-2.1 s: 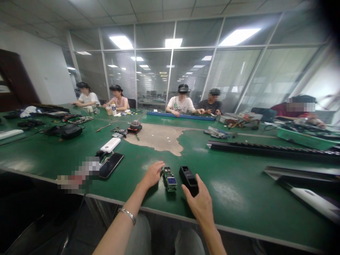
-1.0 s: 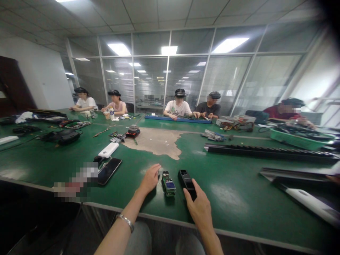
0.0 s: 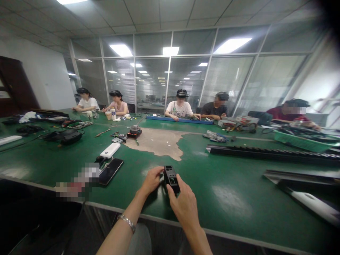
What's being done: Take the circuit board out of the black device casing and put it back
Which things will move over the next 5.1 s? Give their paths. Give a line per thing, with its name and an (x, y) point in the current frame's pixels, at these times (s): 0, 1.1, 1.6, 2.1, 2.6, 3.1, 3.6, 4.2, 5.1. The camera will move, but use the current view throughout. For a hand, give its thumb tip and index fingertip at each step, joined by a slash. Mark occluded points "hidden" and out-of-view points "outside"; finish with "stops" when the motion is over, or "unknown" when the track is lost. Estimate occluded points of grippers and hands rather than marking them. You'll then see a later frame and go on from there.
black device casing: (171, 179) (169, 184) (176, 172) (187, 183) (186, 185) (187, 185) (186, 184) (170, 178) (169, 185)
right hand: (171, 186)/(177, 174) (165, 191)/(174, 180) (174, 180)/(183, 170) (186, 189)/(194, 181) (182, 190)/(195, 181) (184, 191)/(195, 183) (185, 192)/(194, 182) (168, 183)/(177, 174) (166, 191)/(176, 180)

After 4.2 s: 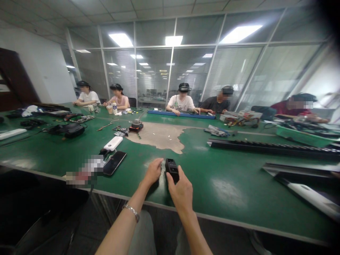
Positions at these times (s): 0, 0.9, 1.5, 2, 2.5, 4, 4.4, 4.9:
black device casing: (172, 170) (171, 176) (172, 170) (188, 175) (189, 176) (171, 175) stops
right hand: (170, 174)/(179, 166) (168, 182)/(178, 172) (170, 175)/(179, 166) (187, 179)/(195, 172) (187, 182)/(198, 173) (169, 181)/(177, 172) stops

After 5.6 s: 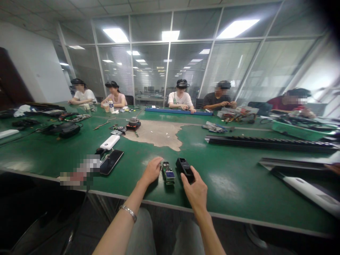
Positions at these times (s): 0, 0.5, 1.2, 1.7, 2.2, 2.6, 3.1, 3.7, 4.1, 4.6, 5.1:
black device casing: (185, 171) (185, 172) (185, 172) (170, 167) (168, 173) (168, 173) (171, 167) (186, 172) (186, 172) (186, 172) (169, 168)
left hand: (159, 165)/(165, 160) (159, 165)/(164, 160) (159, 164)/(164, 158) (159, 163)/(160, 153) (159, 164)/(165, 157) (160, 164)/(166, 160) (160, 165)/(166, 159) (162, 165)/(166, 159) (163, 166)/(166, 160) (160, 165)/(164, 159) (159, 164)/(164, 154)
right hand: (184, 174)/(191, 166) (182, 178)/(193, 167) (184, 178)/(191, 169) (170, 174)/(177, 164) (167, 180)/(175, 167) (166, 179)/(173, 168) (170, 173)/(179, 163) (184, 178)/(193, 169) (183, 178)/(194, 168) (184, 177)/(193, 169) (167, 172)/(175, 163)

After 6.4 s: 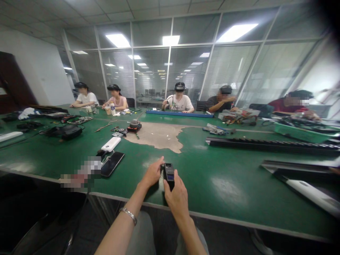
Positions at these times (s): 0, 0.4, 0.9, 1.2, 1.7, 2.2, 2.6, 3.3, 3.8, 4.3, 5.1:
black device casing: (169, 175) (184, 166) (187, 175) (188, 176) (187, 176) (171, 170) (168, 175) (168, 176) (184, 167) (187, 176) (186, 175)
right hand: (166, 180)/(175, 170) (182, 172)/(192, 161) (186, 180)/(195, 171) (184, 181)/(197, 170) (185, 183)/(192, 171) (169, 176)/(177, 163) (168, 180)/(174, 167) (166, 182)/(175, 171) (182, 174)/(192, 163) (186, 181)/(195, 172) (185, 179)/(193, 171)

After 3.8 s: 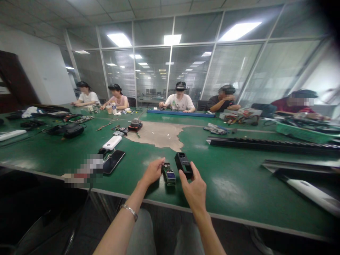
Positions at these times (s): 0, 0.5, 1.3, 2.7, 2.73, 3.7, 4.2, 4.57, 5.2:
black device casing: (184, 165) (187, 174) (186, 173) (169, 171) (169, 171) (188, 172) (186, 173) (187, 173) (170, 168)
right hand: (182, 171)/(192, 162) (186, 179)/(195, 170) (185, 177)/(193, 169) (167, 176)/(175, 166) (167, 176)/(175, 166) (187, 176)/(195, 168) (182, 179)/(195, 169) (185, 177)/(194, 168) (168, 172)/(175, 162)

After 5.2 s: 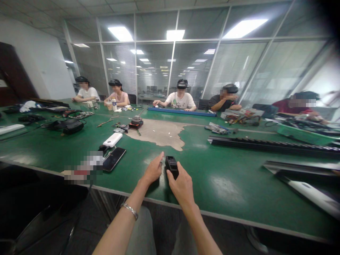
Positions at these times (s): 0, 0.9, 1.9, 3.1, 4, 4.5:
black device casing: (172, 167) (173, 172) (190, 174) (175, 167) (174, 174) (183, 165)
left hand: (161, 164)/(165, 153) (163, 166)/(169, 157) (164, 166)/(168, 157) (162, 166)/(168, 157) (163, 166)/(171, 161) (165, 169)/(169, 160)
right hand: (171, 171)/(177, 162) (171, 178)/(180, 168) (188, 178)/(197, 170) (174, 171)/(181, 162) (172, 180)/(181, 169) (183, 172)/(192, 163)

